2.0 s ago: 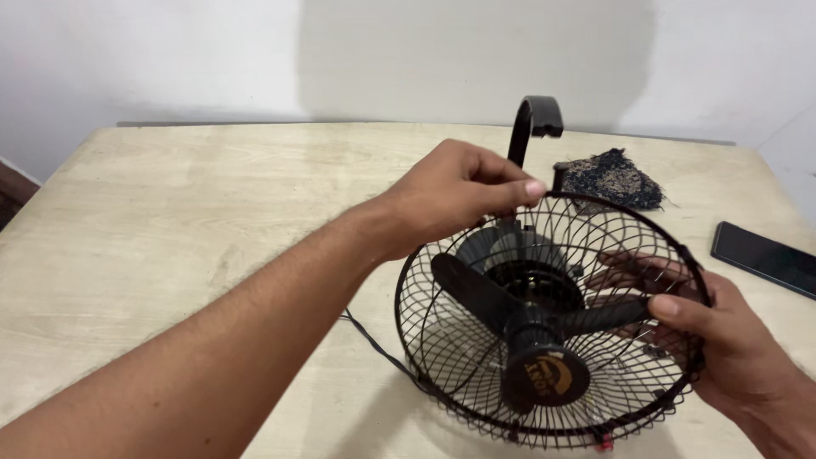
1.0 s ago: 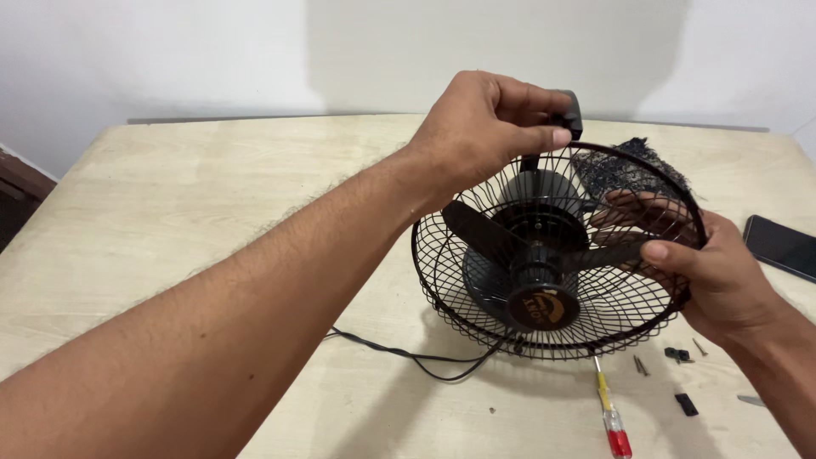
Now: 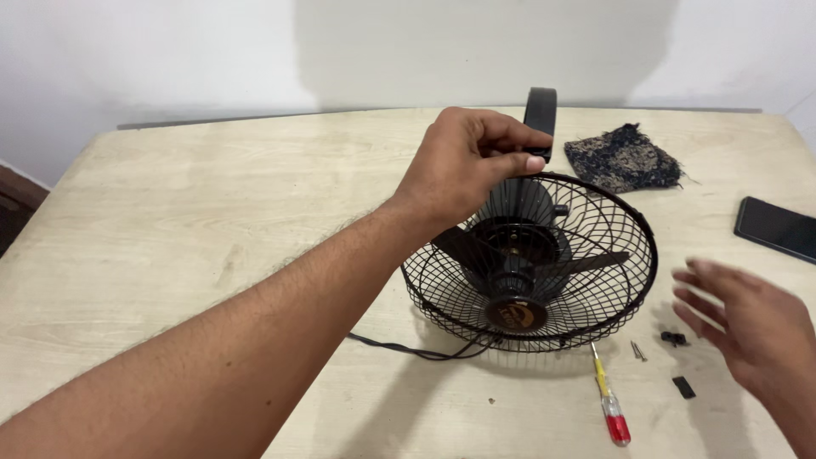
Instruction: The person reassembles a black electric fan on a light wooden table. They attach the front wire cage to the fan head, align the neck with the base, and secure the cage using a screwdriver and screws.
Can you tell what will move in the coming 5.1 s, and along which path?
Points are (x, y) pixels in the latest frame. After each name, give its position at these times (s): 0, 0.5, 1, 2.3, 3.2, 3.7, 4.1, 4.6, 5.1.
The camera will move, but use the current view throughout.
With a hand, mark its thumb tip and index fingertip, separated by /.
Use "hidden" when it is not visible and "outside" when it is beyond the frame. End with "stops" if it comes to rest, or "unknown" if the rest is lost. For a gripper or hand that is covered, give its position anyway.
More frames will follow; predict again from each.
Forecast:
black electric fan: (523, 251) (531, 256) (528, 254) (485, 326) (404, 280) (304, 288) (263, 288) (232, 278) (228, 281)
small black plastic clamp: (673, 338) (673, 338) (682, 334) (763, 241) (515, 431) hidden hidden hidden hidden
left hand: (536, 163)/(545, 148) (541, 166)/(549, 153) (535, 160)/(537, 146) (497, 185)/(494, 164) (307, 202)/(301, 190) (163, 316)/(160, 312) (145, 337)/(145, 334) (125, 329)/(119, 310) (106, 322)/(121, 316)
right hand: (705, 268)/(691, 269) (714, 367)/(723, 356) (673, 343)/(677, 332) (764, 215)/(767, 191) (548, 354)/(531, 338) (392, 301)/(404, 297) (334, 283)/(363, 275) (309, 250)/(336, 250) (312, 243)/(332, 234)

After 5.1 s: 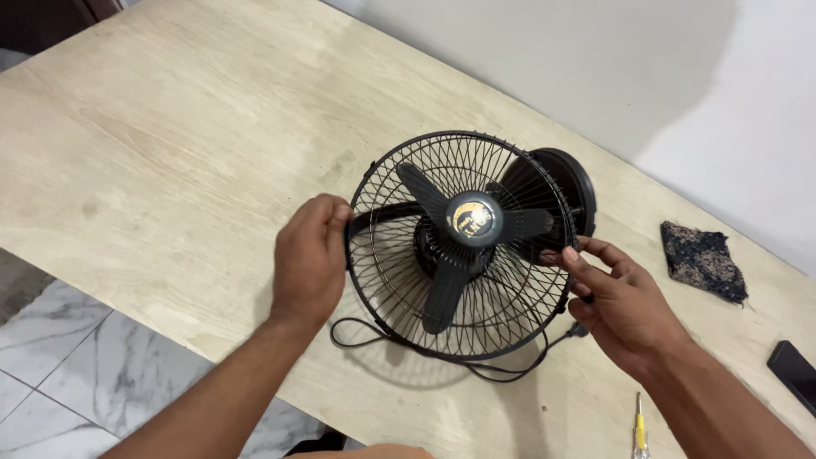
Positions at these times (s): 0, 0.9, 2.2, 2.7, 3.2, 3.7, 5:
black electric fan: (465, 240) (482, 225) (504, 249) (472, 242) (469, 228) (441, 206) (443, 210)
small black plastic clamp: hidden (582, 301) (582, 336) hidden hidden hidden hidden
left hand: (339, 215)/(343, 214) (355, 222)/(366, 226) (377, 297)/(378, 271) (359, 298)/(369, 281) (349, 287)/(360, 275) (346, 291)/(355, 287) (340, 297)/(341, 183)
right hand: (569, 251)/(564, 247) (588, 244)/(559, 262) (596, 285)/(578, 295) (585, 266)/(535, 284) (591, 249)/(534, 262) (547, 188)/(509, 223) (566, 191)/(518, 225)

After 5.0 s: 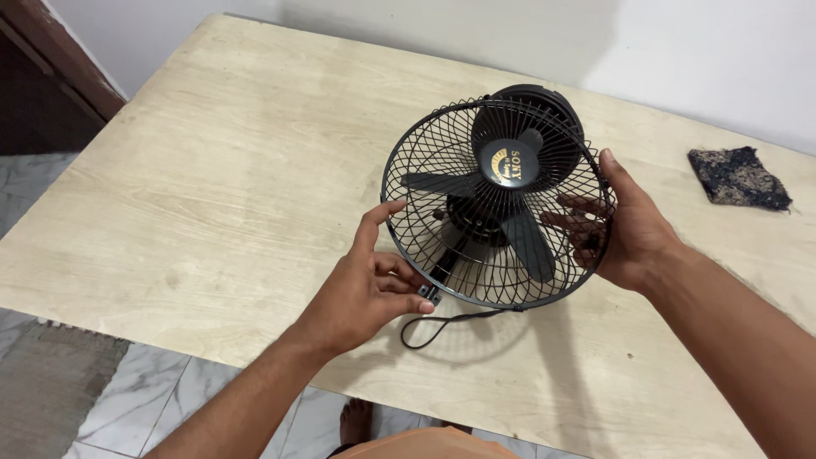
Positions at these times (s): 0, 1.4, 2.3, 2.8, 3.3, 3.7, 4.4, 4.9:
right hand: (609, 150)/(565, 194) (608, 288)/(586, 276) (592, 157)/(569, 177) (595, 147)/(563, 172) (547, 98)/(523, 99) (539, 101)/(515, 113) (541, 105)/(539, 127) (607, 118)/(593, 117)

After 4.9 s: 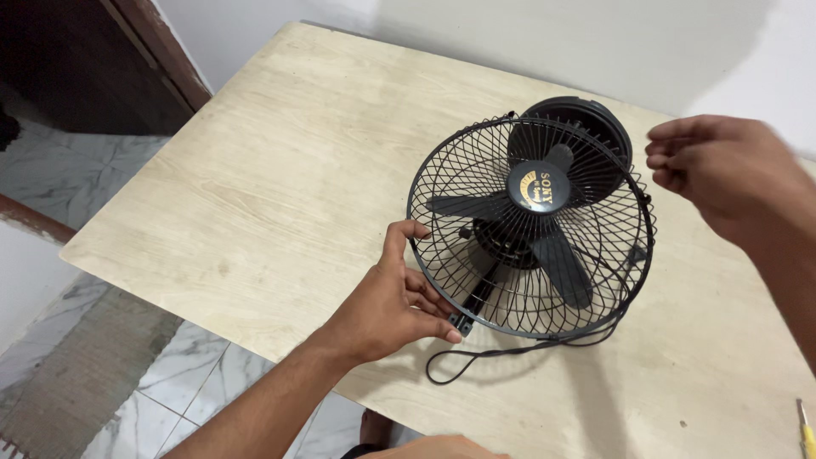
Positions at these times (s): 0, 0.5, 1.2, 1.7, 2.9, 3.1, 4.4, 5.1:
black electric fan: (528, 222) (511, 217) (509, 227) (508, 226) (508, 224) (510, 226) (510, 223) (533, 230)
small black plastic clamp: hidden (490, 322) (451, 329) (452, 328) (450, 323) (449, 332) (449, 331) (472, 341)
left hand: (456, 335)/(426, 233) (448, 334)/(420, 234) (447, 333)/(428, 242) (451, 337)/(427, 238) (441, 327)/(422, 232) (440, 322)/(421, 235) (441, 325)/(412, 233) (465, 333)/(426, 242)
right hand: (667, 146)/(651, 144) (495, 329)/(499, 315) (465, 352)/(465, 335) (465, 348)/(461, 333) (457, 348)/(457, 338) (455, 347)/(458, 338) (526, 405)/(536, 402) (746, 403)/(749, 407)

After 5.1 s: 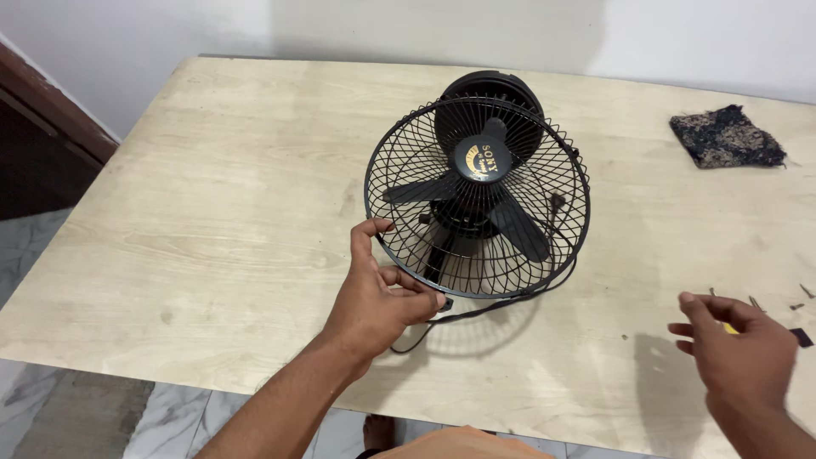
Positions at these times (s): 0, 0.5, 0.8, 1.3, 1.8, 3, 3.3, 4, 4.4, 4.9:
black electric fan: (477, 191) (539, 206) (557, 207) (572, 200) (588, 199) (597, 204) (592, 201) (543, 184) (469, 172) (455, 168)
small black plastic clamp: (446, 305) (500, 317) (516, 320) (542, 314) (565, 313) (571, 316) (568, 314) (515, 295) (443, 280) (449, 278)
long metal screw: (753, 303) (753, 303) (753, 303) (753, 303) (776, 303) hidden hidden (575, 343) stops
left hand: (437, 298)/(384, 226) (494, 314)/(454, 237) (513, 318)/(465, 241) (539, 310)/(483, 239) (563, 305)/(500, 239) (569, 314)/(503, 245) (568, 312)/(500, 244) (514, 295)/(440, 234) (436, 279)/(369, 230) (439, 274)/(380, 222)
right hand: (689, 301)/(692, 304) (731, 289)/(729, 293) (798, 312)/(803, 312) (773, 316)/(777, 314) (775, 315)/(776, 316) (783, 297)/(789, 293) (620, 335)/(613, 327) (636, 262)/(618, 266) (555, 195)/(542, 214) (570, 188)/(553, 205)

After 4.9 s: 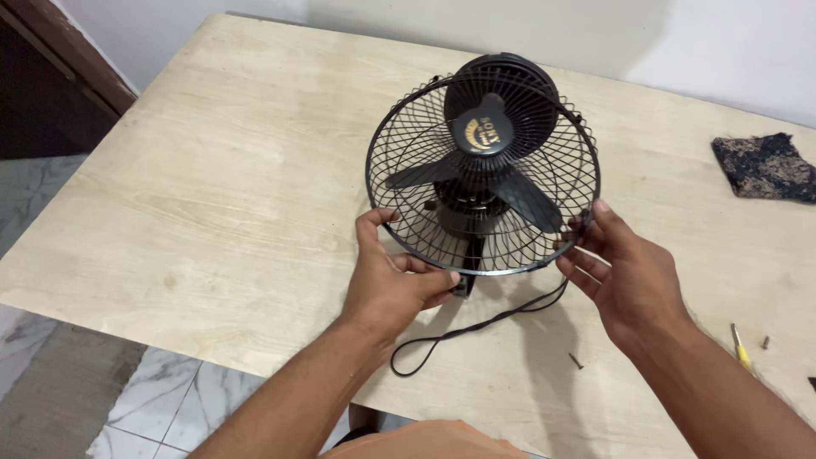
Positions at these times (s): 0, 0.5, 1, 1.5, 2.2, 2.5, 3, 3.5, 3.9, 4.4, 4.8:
black electric fan: (482, 171) (505, 175) (490, 178) (487, 176) (502, 184) stops
long metal screw: (781, 357) (781, 357) (781, 357) (655, 336) (529, 315) (487, 308) (473, 272) (470, 268) (468, 265) stops
left hand: (452, 279)/(396, 218) (465, 288)/(411, 219) (448, 282)/(394, 216) (450, 279)/(395, 216) (450, 286)/(405, 210) (450, 289)/(401, 211) (451, 290)/(405, 214) (446, 277)/(406, 211) (444, 274)/(403, 208) (443, 274)/(402, 208) (435, 270)/(401, 208)
right hand: (600, 208)/(578, 223) (563, 307)/(552, 298) (452, 393)/(435, 364) (399, 371)/(384, 344) (429, 358)/(416, 339) (490, 323)/(486, 305) (474, 294)/(471, 276) (469, 301)/(464, 285) (464, 300)/(463, 281) stops

